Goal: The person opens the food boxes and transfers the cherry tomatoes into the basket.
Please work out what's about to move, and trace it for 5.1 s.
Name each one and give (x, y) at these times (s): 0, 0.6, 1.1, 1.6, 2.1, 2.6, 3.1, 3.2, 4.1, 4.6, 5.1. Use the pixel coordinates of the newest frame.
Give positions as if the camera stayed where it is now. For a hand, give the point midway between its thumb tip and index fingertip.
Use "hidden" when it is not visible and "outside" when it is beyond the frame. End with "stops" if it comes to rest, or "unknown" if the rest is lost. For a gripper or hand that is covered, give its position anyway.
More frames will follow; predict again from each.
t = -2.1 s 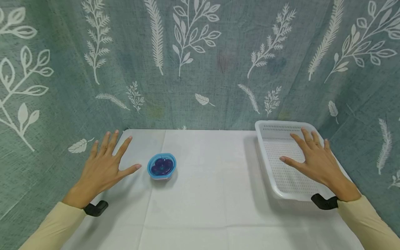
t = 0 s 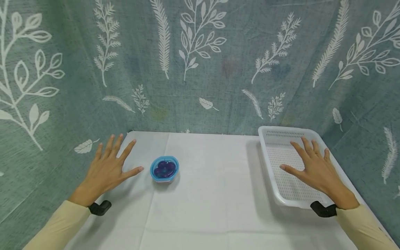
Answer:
left hand: (131, 155) (134, 156) (142, 162) (148, 167) (152, 168) stops
right hand: (280, 154) (274, 152) (246, 155) (223, 161) (204, 169) (182, 178) (166, 180) (165, 180) (163, 179) stops

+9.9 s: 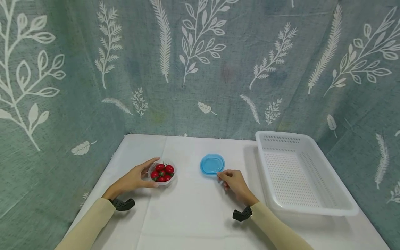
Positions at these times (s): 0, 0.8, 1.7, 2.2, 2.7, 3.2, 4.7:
right hand: (210, 175) (218, 178) (197, 170) (173, 169) (161, 171) stops

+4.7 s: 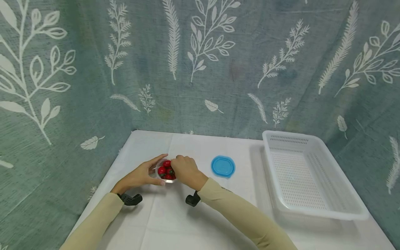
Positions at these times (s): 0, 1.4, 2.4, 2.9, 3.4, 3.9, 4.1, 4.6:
round red cherry tomato: hidden (181, 160) (213, 146) (234, 141) (253, 139) (270, 137) (276, 138) (282, 144)
right hand: (168, 168) (172, 161) (205, 147) (225, 142) (244, 139) (260, 137) (266, 138) (272, 144)

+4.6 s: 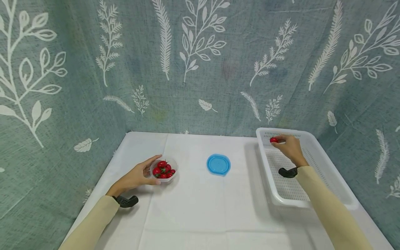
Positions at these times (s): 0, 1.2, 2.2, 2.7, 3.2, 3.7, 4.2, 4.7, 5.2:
round red cherry tomato: (274, 140) (266, 150) stops
right hand: (265, 141) (264, 140) (222, 141) (202, 147) (183, 155) (167, 165) (158, 173) (156, 176) (154, 178)

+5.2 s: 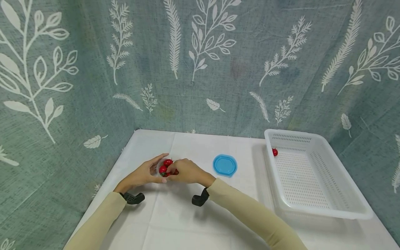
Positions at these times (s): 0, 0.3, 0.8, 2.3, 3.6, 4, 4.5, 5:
oval red cherry tomato: (175, 172) (174, 173) (174, 173) (181, 157) (230, 141) (251, 139) (273, 139) (286, 141)
right hand: (160, 177) (160, 177) (160, 178) (171, 159) (220, 144) (240, 141) (262, 139) (276, 142)

